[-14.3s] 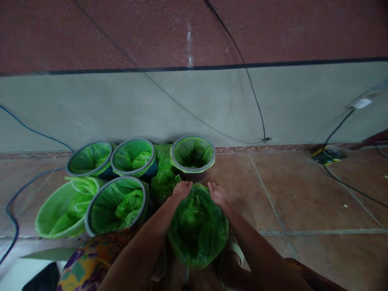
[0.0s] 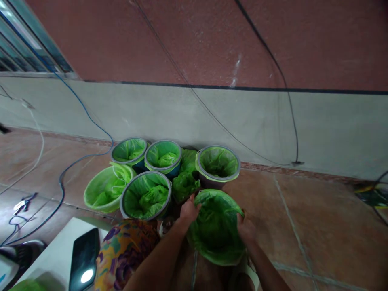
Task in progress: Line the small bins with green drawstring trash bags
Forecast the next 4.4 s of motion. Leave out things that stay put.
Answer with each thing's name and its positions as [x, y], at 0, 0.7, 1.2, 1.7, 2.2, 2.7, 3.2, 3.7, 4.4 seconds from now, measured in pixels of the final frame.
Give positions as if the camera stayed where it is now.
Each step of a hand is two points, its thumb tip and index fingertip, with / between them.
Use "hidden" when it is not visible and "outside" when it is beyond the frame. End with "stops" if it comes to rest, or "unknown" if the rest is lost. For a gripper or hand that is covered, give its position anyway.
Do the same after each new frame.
green trash bag lining a small bin: [217, 226] [216, 228] [215, 226] [217, 225] [221, 218] [222, 220] [222, 220] [222, 221] [217, 223]
left hand: [199, 205]/[194, 196] [200, 198]/[202, 194] [193, 194]/[195, 197] [199, 201]/[193, 189] [202, 191]/[199, 186] [200, 200]/[198, 198] [215, 186]/[210, 186] [211, 192]/[210, 183] [207, 191]/[206, 192]
right hand: [240, 215]/[243, 212] [226, 198]/[224, 194] [214, 193]/[210, 190] [221, 194]/[222, 192] [237, 195]/[238, 191] [231, 195]/[230, 191] [222, 187]/[223, 186] [226, 191]/[225, 189] [221, 192]/[220, 189]

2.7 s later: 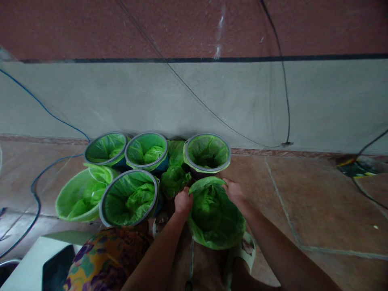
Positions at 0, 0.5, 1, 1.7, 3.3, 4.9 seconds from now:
green trash bag lining a small bin: [215, 213] [215, 214] [215, 214] [210, 218] stops
gray plastic bin rim ring: [207, 152] [207, 152] [207, 152] [207, 152] [206, 146] [209, 216]
left hand: [190, 195]/[189, 193] [205, 180]/[201, 179] [201, 186]/[201, 176] [197, 185]/[196, 186] [172, 168]/[170, 170] [181, 203]/[182, 199]
right hand: [223, 186]/[222, 182] [213, 179]/[214, 177] [218, 182]/[216, 180] [213, 184]/[212, 181] [226, 156]/[229, 159] [238, 214]/[239, 212]

